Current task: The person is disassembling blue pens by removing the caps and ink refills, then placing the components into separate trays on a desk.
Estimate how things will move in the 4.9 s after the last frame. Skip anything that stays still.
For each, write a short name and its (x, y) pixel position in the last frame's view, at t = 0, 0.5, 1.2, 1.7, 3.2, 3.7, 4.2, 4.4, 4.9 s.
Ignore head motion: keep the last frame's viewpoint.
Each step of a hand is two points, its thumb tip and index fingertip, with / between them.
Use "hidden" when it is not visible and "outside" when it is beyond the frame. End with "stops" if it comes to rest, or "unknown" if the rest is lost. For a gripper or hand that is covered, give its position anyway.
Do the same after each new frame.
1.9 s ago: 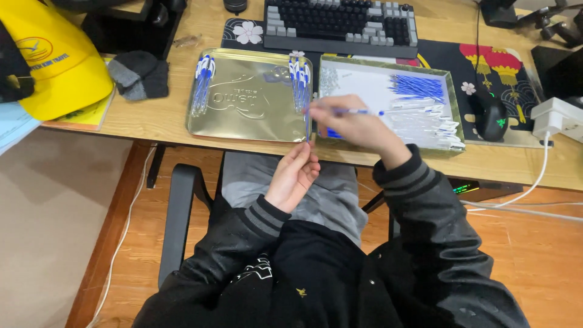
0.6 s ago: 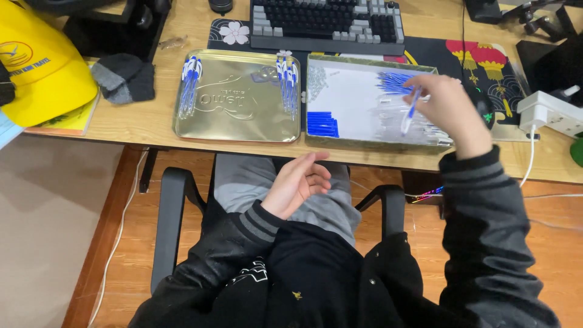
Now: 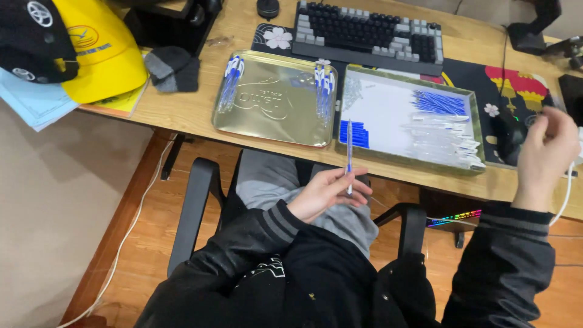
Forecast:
blue and white pen: (350, 158) (345, 162) (356, 168) (348, 164) (363, 181) (364, 181) (361, 182) (364, 188) (367, 192)
black computer mouse: (510, 139) (497, 123) (502, 122) (498, 123) (515, 140) (500, 130) (494, 129) (490, 127) (487, 124)
left hand: (352, 176)/(365, 172) (347, 173)/(364, 177) (359, 185)/(367, 187) (351, 174)/(353, 177) (362, 194)/(368, 193) (363, 194)/(370, 192) (363, 198)/(363, 194) (365, 206)/(360, 200) (366, 203)/(366, 204)
right hand: (529, 120)/(531, 109) (489, 131)/(507, 115) (492, 129)/(510, 112) (491, 130)/(506, 115) (502, 150)/(524, 138) (491, 137)/(511, 121) (487, 135)/(506, 120) (484, 135)/(501, 118) (478, 131)/(492, 112)

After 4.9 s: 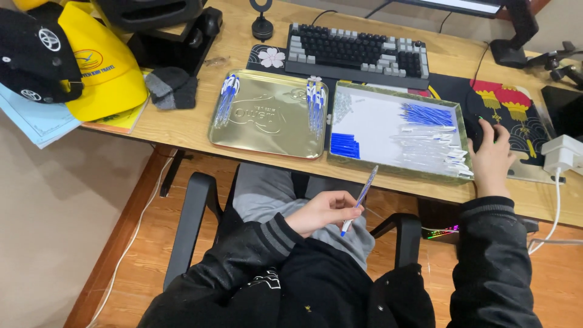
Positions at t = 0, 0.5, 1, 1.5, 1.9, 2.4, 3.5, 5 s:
blue and white pen: (360, 200) (361, 206) (344, 174) (354, 185) (353, 184) (357, 184) (324, 245) (366, 206)
blue and white pen with clear barrel: hidden hidden hidden hidden hidden hidden (240, 100) (321, 167)
left hand: (360, 212)/(360, 213) (358, 207)/(362, 217) (345, 184)/(351, 186) (351, 195)/(359, 194) (350, 194)/(357, 194) (354, 198)/(362, 190) (230, 116)/(230, 101) (318, 165)/(314, 156)
right hand: (469, 141)/(481, 122) (477, 138)/(491, 122) (510, 143)/(506, 133) (482, 129)/(500, 114) (475, 136)/(488, 120) (434, 170)/(419, 162) (320, 235)/(321, 199) (343, 185)/(341, 178)

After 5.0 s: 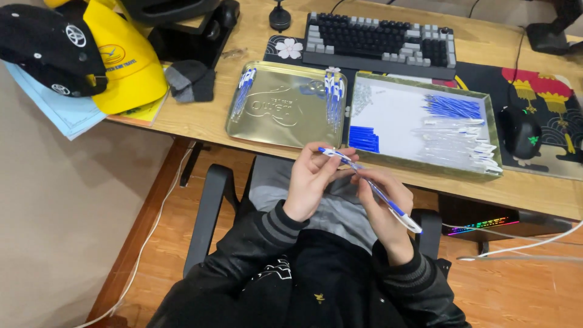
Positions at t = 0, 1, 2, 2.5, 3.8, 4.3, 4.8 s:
blue and white pen: (387, 200) (387, 203) (387, 157) (379, 165) (403, 145) (390, 94) (372, 151)
blue and white pen with clear barrel: (341, 159) (339, 164) (344, 162) (340, 157) (383, 109) hidden hidden
thin blue ink refill: hidden hidden hidden hidden (358, 146) (343, 134) (333, 140)
left hand: (338, 157)/(333, 148) (343, 166)/(334, 157) (344, 166)/(345, 156) (339, 163)/(340, 146) (344, 165)/(351, 162) (333, 156)/(341, 153) (335, 158)/(342, 157)
right hand: (363, 178)/(361, 171) (360, 174)/(355, 169) (365, 143)/(366, 139) (354, 151)/(353, 145) (377, 128)/(377, 129) (366, 105)/(369, 104) (335, 139)/(327, 136)

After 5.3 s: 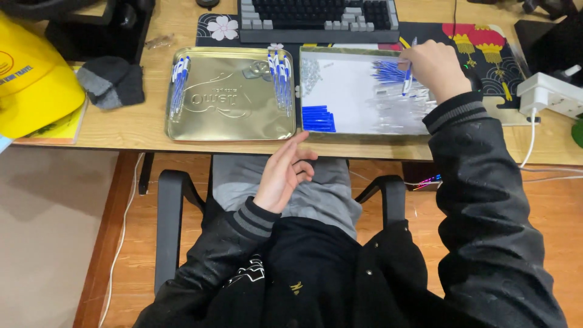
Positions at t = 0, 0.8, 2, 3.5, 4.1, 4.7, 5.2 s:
blue and white pen: (408, 73) (436, 97) (443, 101) (347, 187) (368, 186) (374, 171) (347, 132)
blue and white pen with clear barrel: hidden hidden (189, 62) (294, 142) (307, 150) (322, 155) (305, 138)
blue plastic pen cap: hidden hidden hidden hidden hidden (340, 146) (321, 107)
left hand: (295, 143)/(307, 131) (259, 120)/(270, 111) (190, 94)/(185, 81) (298, 145)/(301, 124) (309, 153)/(311, 139) (313, 159)/(321, 146) (298, 149)/(303, 137)
right hand: (407, 67)/(404, 61) (424, 90)/(414, 90) (421, 81)/(414, 80) (311, 156)/(310, 145) (333, 152)/(319, 143) (343, 144)/(331, 139) (321, 108)/(323, 105)

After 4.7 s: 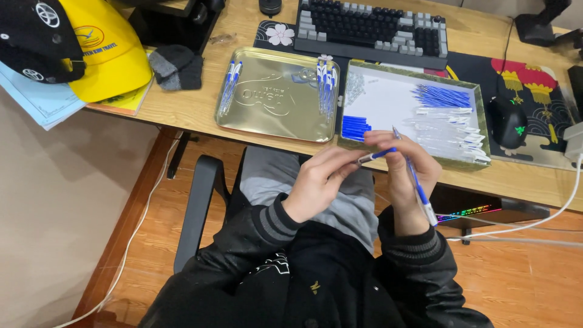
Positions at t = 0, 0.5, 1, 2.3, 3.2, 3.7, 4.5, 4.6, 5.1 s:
blue and white pen: (416, 180) (389, 144) (364, 153) (460, 129) (382, 75) (372, 121) (459, 108) (463, 112) (480, 120)
blue and white pen with clear barrel: (366, 159) (347, 143) (337, 136) (456, 71) hidden hidden hidden hidden hidden
thin blue ink refill: hidden hidden hidden (361, 123) (322, 103) (313, 104) (442, 94) (441, 96) hidden
blue plastic pen cap: (386, 152) (368, 117) (351, 132) hidden hidden hidden hidden hidden hidden
left hand: (356, 162)/(366, 151) (338, 153)/(345, 143) (332, 146)/(337, 132) (331, 146)/(339, 143) (305, 128)/(311, 128) (304, 129)/(309, 128) (287, 119)/(296, 110) (286, 118)/(293, 109) (249, 91)/(251, 83)
right hand: (391, 150)/(377, 145) (368, 118)/(370, 115) (345, 136)/(345, 130) (431, 81)/(419, 83) (359, 83)/(367, 90) (330, 96)/(337, 113) (453, 97)/(458, 91) (453, 101)/(456, 95) (466, 107)/(463, 106)

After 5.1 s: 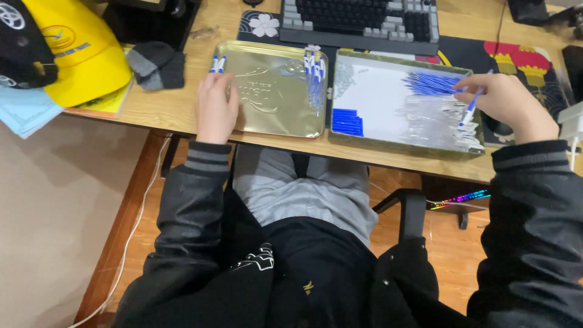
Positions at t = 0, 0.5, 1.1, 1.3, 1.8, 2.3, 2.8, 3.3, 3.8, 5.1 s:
blue and white pen: (471, 107) (463, 104) (412, 142) (377, 166) (406, 193) (370, 198) (364, 193) (366, 195) (368, 189) (354, 154)
blue and white pen with clear barrel: (221, 69) (221, 74) (275, 79) (338, 139) (332, 157) (327, 153) (325, 151) (324, 151) stops
left hand: (232, 86)/(234, 78) (221, 84)/(218, 84) (257, 110)/(269, 79) (310, 147)/(333, 131) (330, 156)/(335, 141) (327, 156)/(325, 143) (325, 155)/(323, 143) (325, 154)/(321, 142) (327, 153)/(325, 142) (321, 149)/(323, 131)
right hand: (456, 93)/(454, 92) (440, 93)/(436, 89) (381, 117)/(376, 104) (348, 140)/(348, 123) (386, 148)/(353, 139) (336, 166)/(338, 158) (333, 163)/(337, 154) (333, 162)/(337, 156) (338, 160)/(339, 154) (336, 131)/(335, 128)

